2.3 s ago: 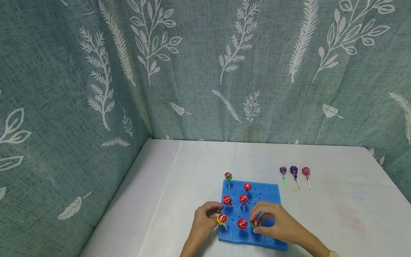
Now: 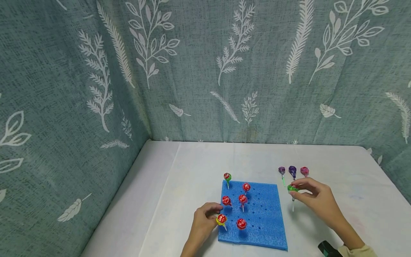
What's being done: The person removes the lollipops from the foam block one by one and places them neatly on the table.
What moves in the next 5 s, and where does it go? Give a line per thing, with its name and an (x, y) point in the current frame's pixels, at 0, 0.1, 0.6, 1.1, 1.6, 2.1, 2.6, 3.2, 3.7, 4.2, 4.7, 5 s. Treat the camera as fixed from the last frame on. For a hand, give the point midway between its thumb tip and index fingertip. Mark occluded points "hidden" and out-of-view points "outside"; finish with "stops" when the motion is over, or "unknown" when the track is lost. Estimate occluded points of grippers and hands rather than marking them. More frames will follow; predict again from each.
green lollipop: (292, 189) (294, 188) (300, 183) (305, 179) (309, 174) (312, 170) stops
right hand: (284, 187) (286, 186) (293, 181) (297, 176) (301, 172) (304, 168) (306, 165) stops

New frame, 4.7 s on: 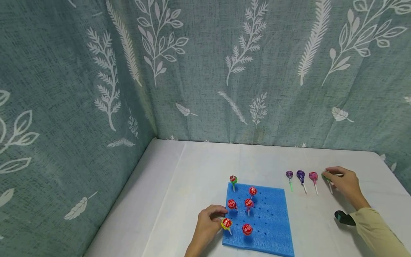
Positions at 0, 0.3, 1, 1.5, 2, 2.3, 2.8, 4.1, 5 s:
right hand: (318, 170) (318, 171) (319, 169) (311, 167) (299, 168) (290, 171) (275, 176) (247, 189) (244, 189)

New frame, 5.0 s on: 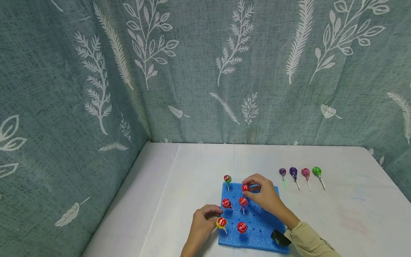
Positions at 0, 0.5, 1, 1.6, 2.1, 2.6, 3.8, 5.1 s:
pink and red lollipop: (246, 188) (246, 187) (250, 180) (259, 179) (269, 178) (280, 177) (299, 173) (317, 173)
right hand: (237, 188) (238, 186) (242, 180) (251, 179) (261, 177) (272, 176) (292, 171) (308, 170)

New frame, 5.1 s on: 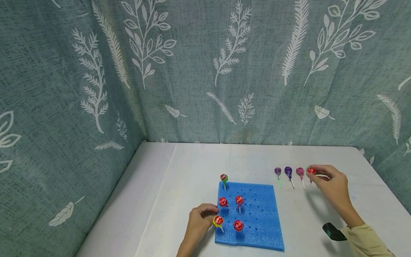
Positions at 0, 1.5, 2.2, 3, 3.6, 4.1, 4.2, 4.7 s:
pink and red lollipop: (311, 172) (324, 168) stops
right hand: (302, 169) (314, 166) (313, 166) (315, 169) (317, 167) (304, 164) (301, 164) (288, 166)

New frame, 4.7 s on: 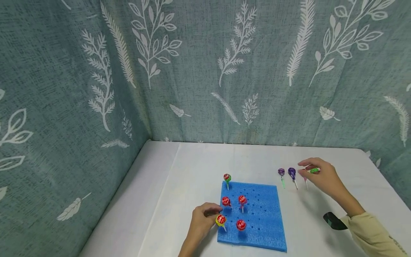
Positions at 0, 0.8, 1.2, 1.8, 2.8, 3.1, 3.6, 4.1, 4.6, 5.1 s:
pink and red lollipop: (242, 201) (242, 201) (242, 201) (242, 201) (241, 201) (240, 202) (239, 202) (241, 200) (245, 193) (257, 186)
right hand: (291, 167) (265, 178) (256, 183) (245, 190) (231, 200) (231, 201) (230, 202) (232, 200) (236, 192) (248, 185)

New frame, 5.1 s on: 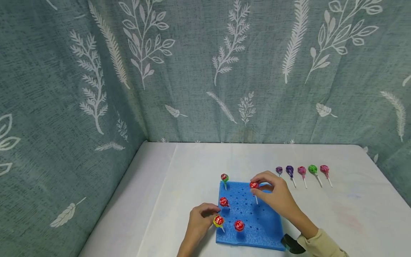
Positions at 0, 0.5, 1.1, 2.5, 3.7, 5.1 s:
pink and red lollipop: (254, 186) (265, 184) (275, 185) (282, 189) (284, 192) (286, 197)
right hand: (245, 185) (256, 183) (266, 182) (274, 187) (276, 191) (276, 186)

